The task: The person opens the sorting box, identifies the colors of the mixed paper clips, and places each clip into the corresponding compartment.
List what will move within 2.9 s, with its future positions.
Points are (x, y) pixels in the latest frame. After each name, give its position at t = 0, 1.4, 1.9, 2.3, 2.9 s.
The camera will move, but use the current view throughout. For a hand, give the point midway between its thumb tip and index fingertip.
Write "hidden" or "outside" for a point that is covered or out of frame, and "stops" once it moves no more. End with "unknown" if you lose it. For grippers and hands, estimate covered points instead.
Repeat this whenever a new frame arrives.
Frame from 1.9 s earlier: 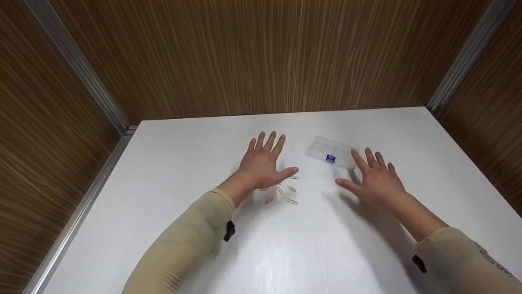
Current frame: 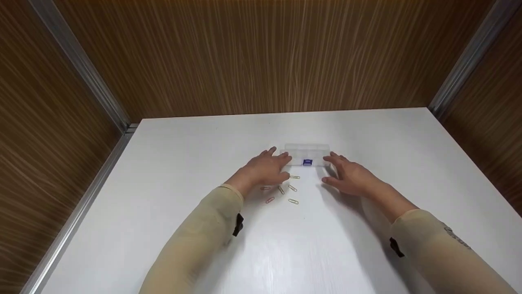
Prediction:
left hand: (294, 163) (287, 166) (295, 160) (302, 156) (303, 160)
right hand: (327, 166) (324, 168) (323, 154) stops

